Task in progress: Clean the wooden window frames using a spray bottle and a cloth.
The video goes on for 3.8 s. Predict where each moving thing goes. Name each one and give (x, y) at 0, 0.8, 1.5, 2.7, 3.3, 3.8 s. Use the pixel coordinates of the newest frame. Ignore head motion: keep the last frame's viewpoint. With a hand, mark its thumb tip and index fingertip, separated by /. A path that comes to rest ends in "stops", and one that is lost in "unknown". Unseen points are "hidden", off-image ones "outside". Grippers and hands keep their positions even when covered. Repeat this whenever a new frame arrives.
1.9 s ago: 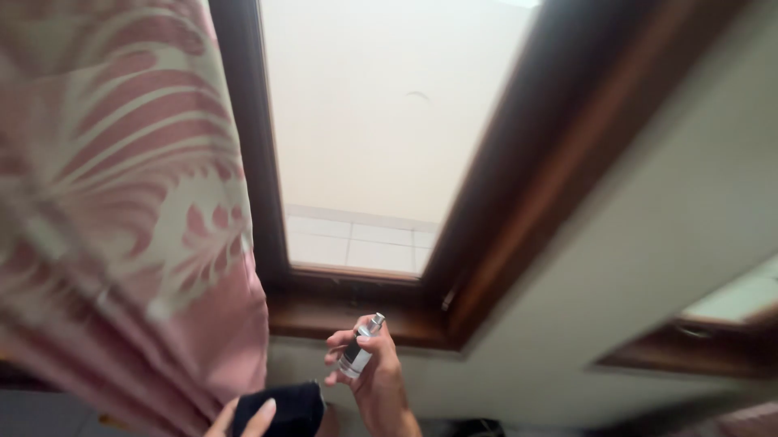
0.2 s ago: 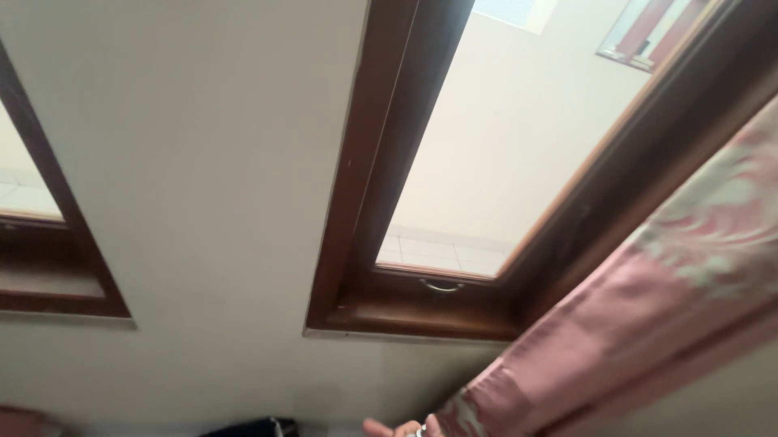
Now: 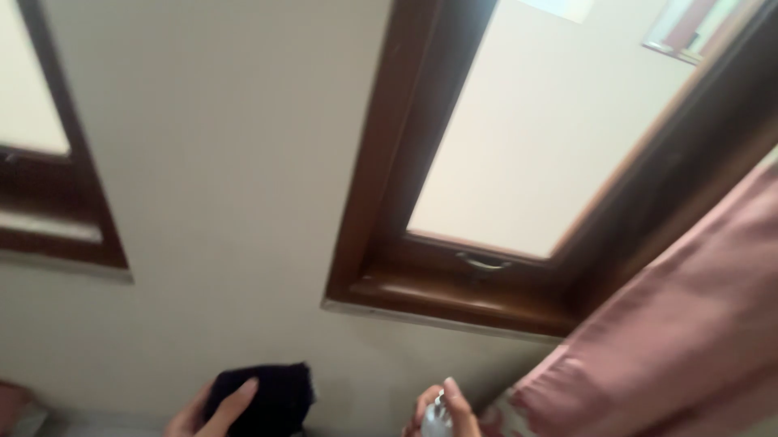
small glass spray bottle: (436, 420) (410, 306) (379, 318) (523, 374) (656, 408) (662, 381)
dark folded cloth: (264, 398) (313, 284) (306, 302) (450, 337) (506, 355) (563, 349)
silver spray pump with tube: (440, 398) (411, 283) hidden (530, 354) (656, 384) (669, 359)
left hand: (248, 412)/(249, 401) (300, 269)/(296, 265) (295, 284)/(292, 281) (443, 318)/(441, 317) (502, 332)/(500, 331) (559, 332)/(555, 326)
right hand: (449, 382)/(424, 416) (416, 262)/(399, 293) (387, 286)/(372, 310) (537, 340)/(517, 362) (661, 367)/(640, 401) (677, 341)/(651, 368)

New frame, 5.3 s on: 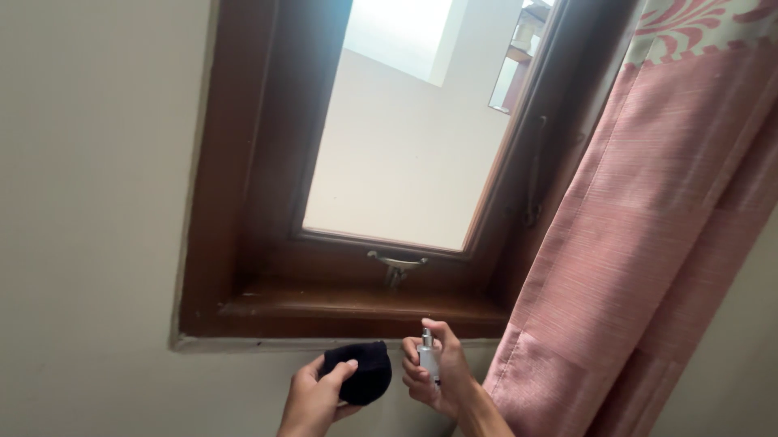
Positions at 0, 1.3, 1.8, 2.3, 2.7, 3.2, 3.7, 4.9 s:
small glass spray bottle: (429, 362) (293, 376) (272, 405) (269, 401) (266, 406) outside outside (223, 403)
dark folded cloth: (360, 371) (290, 422) outside outside outside outside outside outside
silver spray pump with tube: (427, 337) (318, 333) (298, 369) (295, 368) (297, 359) (285, 426) outside (295, 339)
left hand: (351, 361)/(351, 358) (314, 391)/(305, 361) (292, 430)/(287, 435) (285, 426)/(279, 431) (284, 432)/outside outside outside (253, 403)/(227, 382)
right hand: (425, 319)/(420, 359) (294, 331)/(316, 365) (275, 374)/(305, 392) (271, 381)/(289, 382) (284, 385)/(283, 369) outside/(274, 421) outside/(292, 434) (285, 341)/(293, 334)

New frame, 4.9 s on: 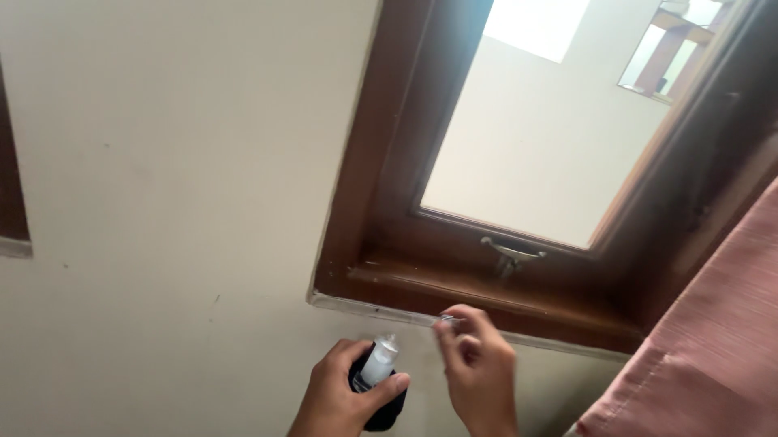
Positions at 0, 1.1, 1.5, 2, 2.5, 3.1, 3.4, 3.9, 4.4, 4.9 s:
small glass spray bottle: (377, 364) (370, 362) (379, 368) (394, 383) (384, 380) (371, 396) (361, 391) (357, 368) (368, 374) (377, 369)
dark folded cloth: (383, 409) (381, 401) (368, 381) (377, 382) (382, 416) (371, 428) (363, 426) (359, 405) (371, 413) (372, 416)
silver spray pump with tube: (449, 320) (463, 338) (462, 333) (424, 349) (413, 349) (400, 367) (389, 365) (399, 357) (409, 350) (403, 350)
left hand: (405, 374)/(379, 344) (398, 369)/(365, 342) (403, 384)/(376, 346) (425, 395)/(400, 363) (411, 406)/(391, 374) (400, 418)/(386, 387) (390, 415)/(380, 387) (382, 392)/(371, 373) (398, 396)/(385, 370) (395, 396)/(383, 353)
right hand: (440, 321)/(446, 315) (463, 328)/(456, 324) (456, 327)/(456, 331) (409, 355)/(424, 358) (399, 359)/(413, 352) (381, 371)/(408, 374) (374, 372)/(402, 377) (377, 333)/(411, 367) (386, 336)/(404, 363) (366, 365)/(390, 341)

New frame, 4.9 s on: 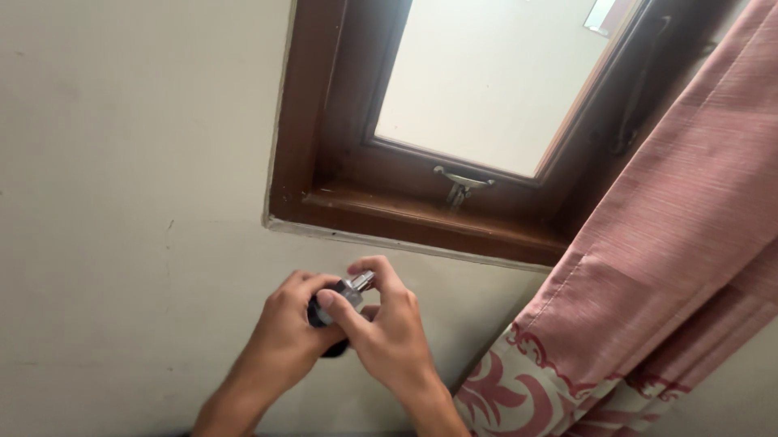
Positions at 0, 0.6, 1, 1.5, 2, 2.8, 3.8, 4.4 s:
small glass spray bottle: (337, 300) (382, 284) (403, 231) (330, 291) (347, 286) (328, 302) (375, 311) (371, 285)
dark folded cloth: (333, 342) (324, 298) (305, 292) (292, 296) (292, 303) (284, 294) (297, 303) (297, 291)
silver spray pump with tube: (361, 280) (352, 269) (345, 261) (337, 251) (337, 257) (336, 266) (388, 278) (390, 256)
left hand: (354, 323)/(344, 288) (339, 275)/(334, 261) (299, 262)/(309, 256) (294, 272)/(307, 259) (296, 290)/(289, 253) (291, 280)/(292, 252) (298, 281)/(298, 260) (295, 272)/(290, 249)
right hand: (325, 293)/(349, 274) (403, 279)/(382, 274) (421, 229)/(408, 213) (329, 279)/(328, 235) (374, 271)/(356, 267) (338, 287)/(344, 237) (394, 254)/(364, 295) (401, 226)/(367, 263)

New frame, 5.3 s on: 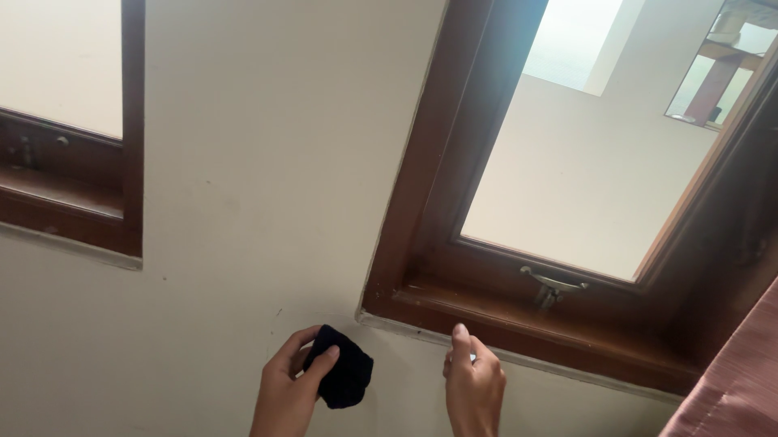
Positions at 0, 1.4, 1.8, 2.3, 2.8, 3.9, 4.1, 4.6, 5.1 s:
small glass spray bottle: (472, 359) (548, 400) (586, 410) outside outside outside outside outside outside
dark folded cloth: (343, 368) (429, 390) (449, 398) (486, 419) (533, 430) outside outside outside outside
silver spray pump with tube: hidden (554, 374) (592, 383) (643, 409) (678, 416) outside outside outside outside
left hand: (335, 342)/(330, 332) (421, 360)/(417, 351) (439, 370)/(435, 360) (483, 385)/(475, 370) (527, 401)/(518, 384) (588, 420)/(573, 400) (596, 425)/(581, 406) (600, 418)/(589, 401) (597, 408)/(586, 395)
right hand: (466, 329)/(450, 366) (564, 356)/(541, 386) (598, 367)/(578, 397) (647, 386)/(623, 414) (673, 394)/(657, 423) (762, 434)/outside outside outside outside/(748, 426)

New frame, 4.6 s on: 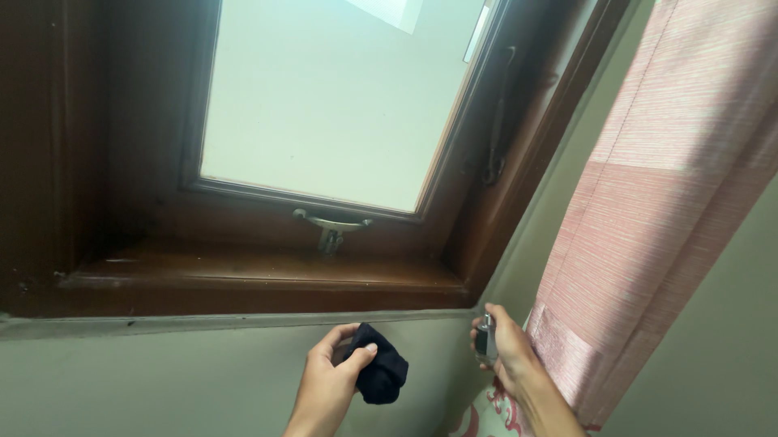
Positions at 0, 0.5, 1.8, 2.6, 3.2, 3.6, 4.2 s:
small glass spray bottle: (485, 341) (481, 331) (415, 312) (258, 303) (178, 288) (116, 277) (163, 253)
dark folded cloth: (378, 364) (374, 360) (297, 344) (183, 349) (97, 348) (80, 334) (87, 323)
left hand: (371, 344)/(366, 331) (368, 336)/(363, 327) (287, 320)/(287, 308) (164, 323)/(168, 316) (74, 319)/(77, 310) (57, 309)/(63, 300) (68, 298)/(68, 285)
right hand: (490, 307)/(476, 325) (490, 297)/(473, 313) (407, 285)/(401, 324) (257, 275)/(253, 322) (174, 269)/(163, 319) (168, 235)/(137, 287) (199, 212)/(177, 245)

